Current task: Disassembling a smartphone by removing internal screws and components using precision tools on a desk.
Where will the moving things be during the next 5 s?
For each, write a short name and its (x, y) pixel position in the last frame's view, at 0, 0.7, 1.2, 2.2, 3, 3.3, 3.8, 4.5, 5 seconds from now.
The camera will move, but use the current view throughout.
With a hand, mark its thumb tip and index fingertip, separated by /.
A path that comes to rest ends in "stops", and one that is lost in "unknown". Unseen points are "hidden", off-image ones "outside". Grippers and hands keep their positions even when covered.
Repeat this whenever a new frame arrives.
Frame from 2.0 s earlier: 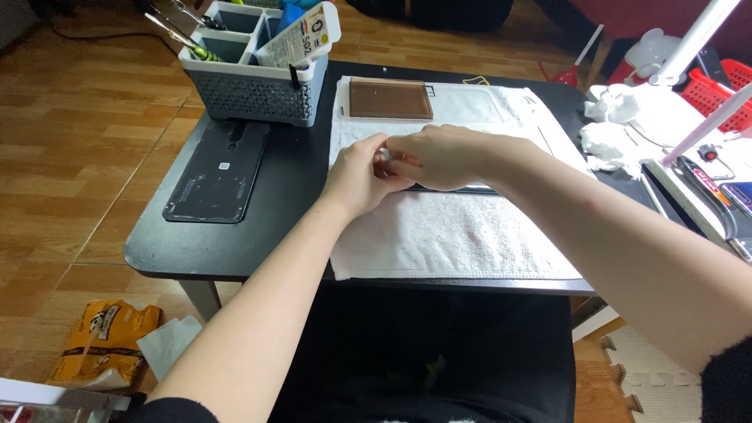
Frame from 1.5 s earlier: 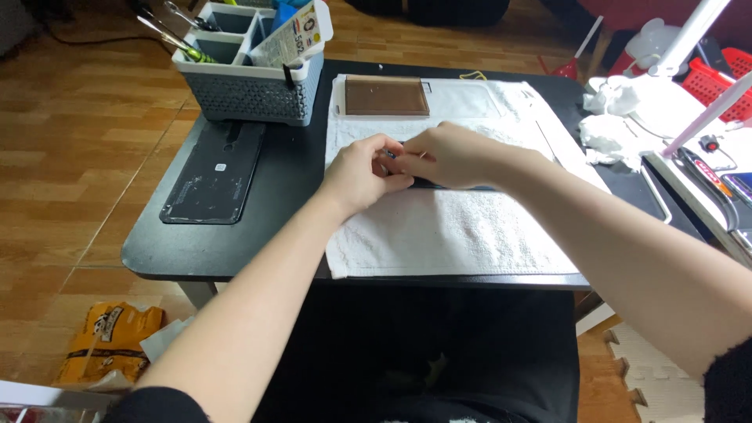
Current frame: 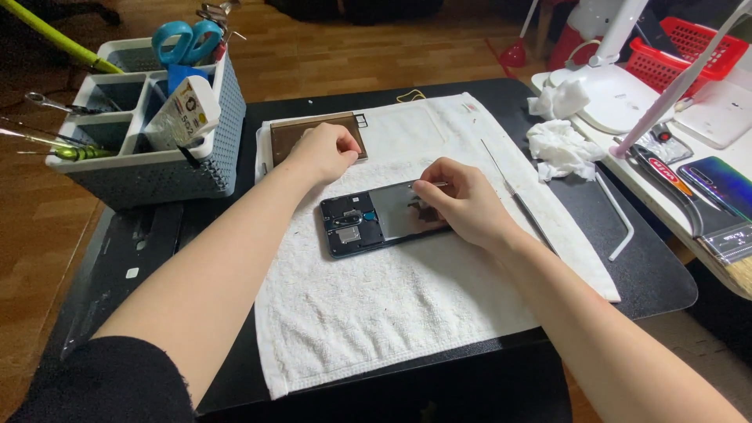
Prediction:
small silver precision screwdriver: (430, 184) (430, 184) (430, 184) (424, 185) (358, 203) (355, 206) (352, 212) stops
left hand: (357, 157)/(360, 155) (359, 160)/(359, 158) (355, 153)/(354, 156) (346, 134)/(351, 121) (341, 226)/(332, 219) (340, 231)/(333, 225) (342, 231)/(333, 220) (338, 230)/(331, 221) (337, 229)/(326, 217)
right hand: (414, 188)/(416, 191) (415, 187)/(416, 190) (416, 186)/(418, 189) (414, 194)/(418, 188) (349, 193)/(342, 209) (349, 195)/(344, 210) (346, 200)/(339, 213) stops

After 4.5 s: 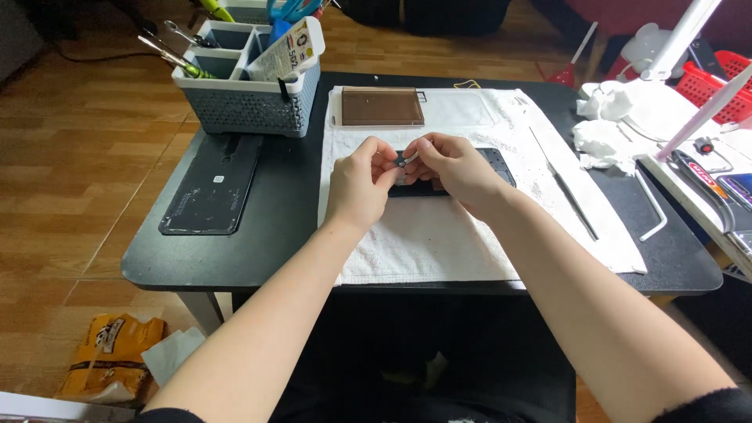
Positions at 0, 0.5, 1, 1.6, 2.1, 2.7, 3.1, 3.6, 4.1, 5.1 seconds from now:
left hand: (398, 172)/(394, 161) (397, 171)/(391, 157) (398, 171)/(391, 162) (396, 171)/(394, 158) (402, 166)/(391, 151) (347, 130)/(373, 143) (350, 129)/(376, 144) (352, 129)/(377, 145) (361, 133)/(379, 146) (409, 183)/(408, 177)
right hand: (416, 139)/(402, 157) (415, 142)/(403, 160) (407, 152)/(401, 164) (408, 147)/(402, 156) (413, 142)/(403, 152) (410, 173)/(404, 183) (410, 171)/(405, 180) (409, 171)/(405, 179) (410, 172)/(405, 178) (411, 154)/(411, 163)

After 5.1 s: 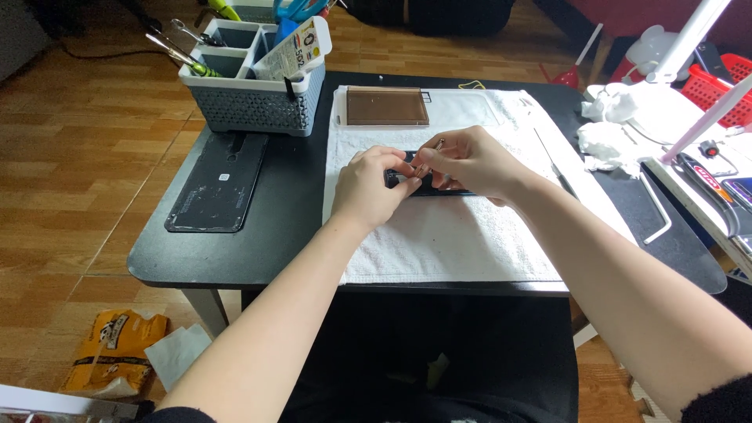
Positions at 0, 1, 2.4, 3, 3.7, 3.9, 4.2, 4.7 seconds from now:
small silver precision screwdriver: (428, 157) (439, 155) (413, 149) (402, 141) (404, 142) (404, 142) (401, 139) (431, 117)
left hand: (414, 182)/(413, 176) (394, 151)/(389, 156) (391, 149)/(385, 144) (385, 143)/(384, 134) (388, 143)/(385, 135) (388, 142)/(384, 135) (385, 141)/(381, 136) (417, 121)/(417, 114)
right hand: (417, 153)/(416, 163) (423, 147)/(425, 164) (403, 139)/(399, 147) (400, 120)/(393, 140) (408, 118)/(394, 138) (408, 118)/(394, 138) (407, 116)/(392, 138) (441, 93)/(425, 117)

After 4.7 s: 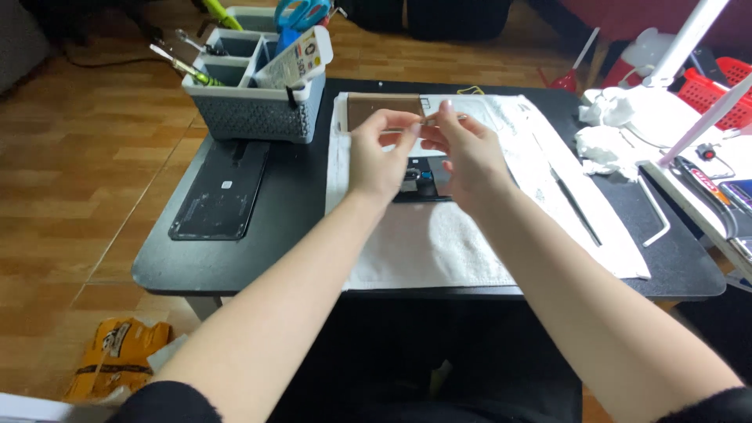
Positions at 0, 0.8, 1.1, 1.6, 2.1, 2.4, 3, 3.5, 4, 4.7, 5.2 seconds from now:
small silver precision screwdriver: (432, 121) (535, 171) (530, 166) (529, 161) (529, 161) (530, 163) (525, 161) (533, 162) (531, 167) (525, 173) (528, 177)
left hand: (419, 125)/(418, 118) (446, 179)/(451, 175) (357, 131)/(374, 126) (342, 125)/(365, 124) (352, 125)/(371, 124) (354, 124)/(373, 124) (356, 126)/(376, 125) (357, 127)/(381, 127) (360, 128)/(383, 129) (395, 156)/(396, 139) (397, 157)/(398, 141)
right hand: (443, 98)/(427, 121) (529, 168)/(522, 172) (521, 171)/(518, 177) (519, 164)/(519, 171) (518, 163)/(517, 172) (519, 165)/(519, 174) (516, 162)/(518, 169) (518, 165)/(520, 175) (522, 170)/(518, 178) (520, 148)/(526, 171) (521, 160)/(539, 182)

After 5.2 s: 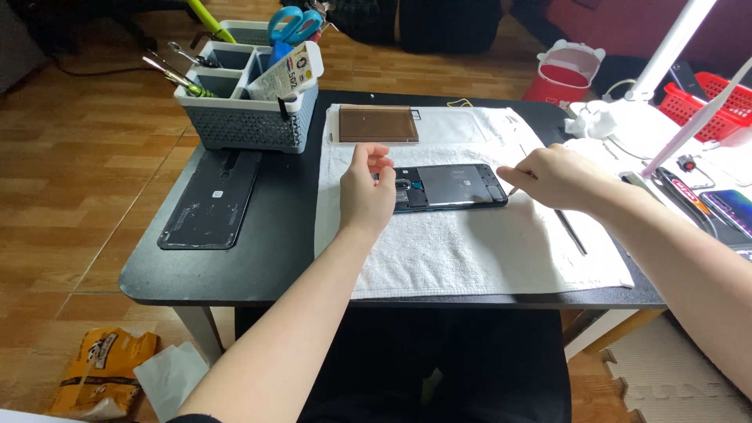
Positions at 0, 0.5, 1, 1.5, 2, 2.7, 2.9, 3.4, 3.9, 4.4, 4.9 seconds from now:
left hand: (387, 170)/(387, 154) (387, 173)/(390, 158) (388, 173)/(394, 160) (389, 174)/(394, 162) (389, 173)/(395, 162) (389, 173)/(395, 161) (390, 174)/(397, 161) (396, 174)/(402, 165) (403, 174)/(404, 169) (417, 142)/(421, 144) (391, 128)/(402, 126)
right hand: (507, 172)/(526, 194) (507, 190)/(510, 192) (515, 195)/(506, 182) (495, 186)/(523, 198) (501, 188)/(516, 185) (504, 191)/(518, 191) (498, 191)/(522, 194) (491, 188)/(521, 193) (485, 191)/(511, 188) (491, 194)/(512, 200) (498, 155)/(496, 165)

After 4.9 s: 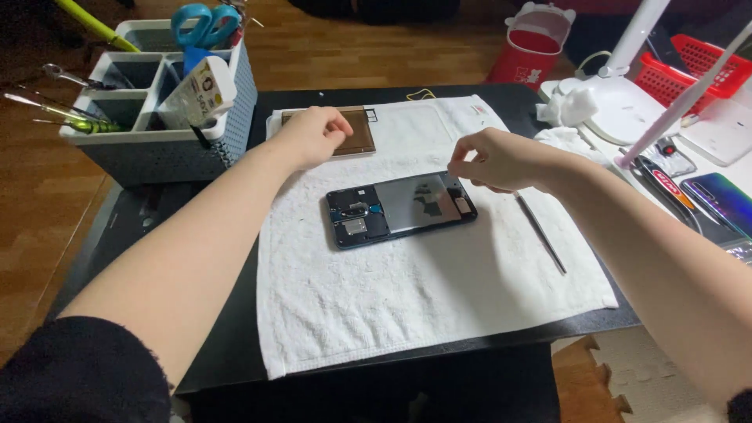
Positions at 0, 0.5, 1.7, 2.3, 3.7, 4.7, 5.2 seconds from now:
small silver precision screwdriver: hidden hidden (463, 153) (462, 168) (495, 149) (481, 148) (457, 153)
left hand: (338, 139)/(351, 134) (360, 148)/(361, 154) (443, 166)/(437, 160) (432, 181)/(427, 167) (441, 196)/(435, 184) (432, 210)/(423, 186) (431, 209)/(420, 187)
right hand: (458, 169)/(457, 177) (431, 158)/(421, 159) (464, 139)/(453, 158) (459, 154)/(448, 171) (484, 143)/(486, 156) (473, 146)/(466, 149) (446, 149)/(450, 161)

